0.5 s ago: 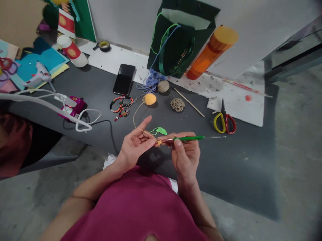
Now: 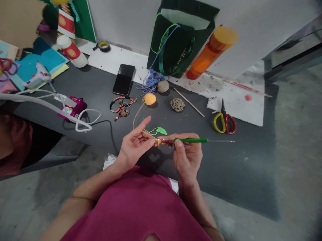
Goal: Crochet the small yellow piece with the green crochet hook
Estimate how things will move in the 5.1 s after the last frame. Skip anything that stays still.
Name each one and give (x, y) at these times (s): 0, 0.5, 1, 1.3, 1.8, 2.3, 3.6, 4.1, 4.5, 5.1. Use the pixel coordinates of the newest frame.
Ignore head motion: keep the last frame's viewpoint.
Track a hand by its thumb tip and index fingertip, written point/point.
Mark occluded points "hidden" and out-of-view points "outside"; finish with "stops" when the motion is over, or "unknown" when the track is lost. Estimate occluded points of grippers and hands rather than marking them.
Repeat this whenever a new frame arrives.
green crochet hook: (192, 141) (193, 147) (193, 145) (186, 151) (180, 149) (185, 148) (190, 151) (191, 150) (191, 148) (191, 140)
right hand: (175, 139)/(177, 139) (173, 144)/(175, 143) (173, 142)/(174, 140) (167, 146)/(167, 143) (164, 144)/(162, 142) (168, 144)/(167, 141) (173, 145)/(173, 142) (172, 144)/(171, 141) (171, 144)/(173, 142) (175, 139)/(175, 139)

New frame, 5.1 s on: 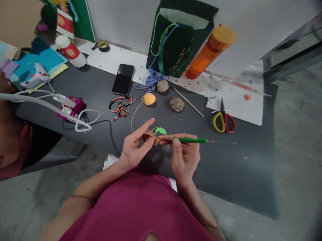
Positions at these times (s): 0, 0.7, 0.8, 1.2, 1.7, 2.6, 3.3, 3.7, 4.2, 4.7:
green crochet hook: (191, 140) (187, 135) (188, 137) (187, 151) (180, 161) (176, 159) (177, 153) (190, 142) (191, 138) (192, 139)
small yellow crochet piece: (156, 141) (156, 144) (157, 144) (157, 139) (155, 138) (154, 144) (160, 149) (159, 148) (159, 148) (162, 148)
left hand: (155, 139)/(154, 119) (156, 140)/(156, 121) (156, 140)/(155, 121) (154, 137)/(150, 119) (155, 136)/(149, 120) (154, 137)/(147, 119) (160, 142)/(156, 121) stops
right hand: (174, 139)/(175, 139) (173, 137)/(173, 137) (173, 138)/(173, 138) (168, 146)/(169, 144) (164, 149)/(161, 147) (161, 147)/(159, 143) (162, 143)/(162, 145) (174, 141)/(176, 141) (179, 138)/(177, 137) (178, 139)/(177, 137)

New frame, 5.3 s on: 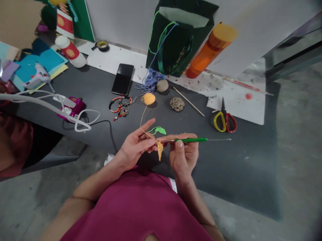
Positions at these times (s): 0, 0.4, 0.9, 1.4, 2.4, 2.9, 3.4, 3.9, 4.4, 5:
green crochet hook: (192, 140) (192, 141) (191, 140) (188, 149) (188, 151) (194, 153) (195, 147) (194, 143) (191, 137) (194, 141)
right hand: (177, 141)/(177, 139) (176, 141)/(177, 140) (176, 140)/(177, 140) (171, 145)/(172, 144) (170, 145)/(172, 144) (179, 147)/(178, 145) (178, 144)/(180, 143) (177, 142)/(178, 141) (180, 138)/(178, 137) (180, 142)/(179, 141)

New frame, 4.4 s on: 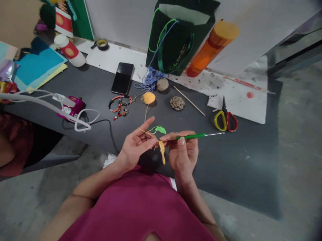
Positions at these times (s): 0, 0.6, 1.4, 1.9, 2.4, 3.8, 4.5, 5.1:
green crochet hook: (191, 137) (194, 140) (190, 157) (179, 163) (170, 165) (188, 147) (189, 137) (182, 141)
small yellow crochet piece: (162, 151) (159, 150) (158, 149) (156, 144) (155, 140) (159, 140) (158, 145) (161, 144)
left hand: (158, 139)/(155, 118) (157, 139)/(154, 119) (157, 139)/(151, 116) (157, 138)/(146, 114) (159, 140)/(146, 113) (161, 143)/(152, 119) (158, 149)/(161, 124) (160, 143)/(159, 121)
right hand: (180, 137)/(178, 136) (180, 141)/(179, 141) (170, 150)/(167, 148) (162, 150)/(157, 148) (158, 150)/(153, 147) (172, 145)/(172, 144) (180, 138)/(176, 137) (167, 141)/(166, 139)

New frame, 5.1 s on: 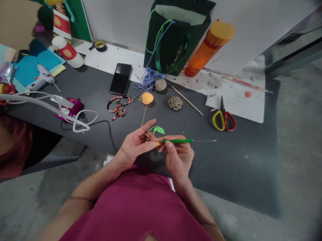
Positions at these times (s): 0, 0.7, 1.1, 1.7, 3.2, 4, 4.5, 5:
green crochet hook: (179, 141) (174, 153) (180, 141) (181, 142) (172, 140) (172, 133) (153, 127) (154, 132)
small yellow crochet piece: (158, 144) (156, 147) (159, 146) (159, 148) (162, 148) (162, 146) (145, 140) (154, 141)
left hand: (157, 143)/(157, 122) (158, 142)/(154, 120) (159, 144)/(155, 119) (159, 145)/(155, 119) (161, 149)/(157, 121) (151, 138)/(148, 117) (141, 131)/(130, 110) (147, 136)/(148, 124)
right hand: (165, 141)/(164, 139) (157, 144)/(159, 141) (166, 140)/(167, 139) (167, 142)/(167, 140) (167, 141)/(165, 142) (161, 134)/(161, 135) (147, 134)/(146, 126) (157, 142)/(156, 137)

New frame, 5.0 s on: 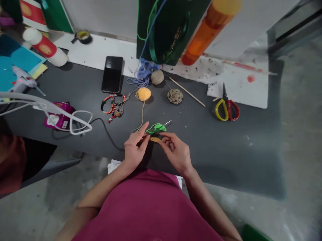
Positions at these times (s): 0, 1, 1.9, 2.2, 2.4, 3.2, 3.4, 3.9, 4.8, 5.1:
green crochet hook: (155, 131) (156, 130) (156, 130) (156, 130) (156, 130) (152, 131) (151, 133) (161, 135) (173, 140) (177, 142)
small yellow crochet piece: (155, 140) (153, 142) (148, 143) (148, 143) (149, 144) (146, 142) (146, 142) (144, 141) (152, 149) (154, 149)
left hand: (148, 136)/(148, 123) (145, 148)/(156, 143) (141, 148)/(149, 144) (140, 146)/(149, 141) (142, 150)/(151, 143) (137, 137)/(139, 125) (140, 140)/(134, 120) (147, 136)/(134, 111) (157, 143)/(143, 108) (163, 148)/(149, 110)
right hand: (160, 141)/(158, 136) (156, 158)/(148, 151) (161, 157)/(155, 153) unknown

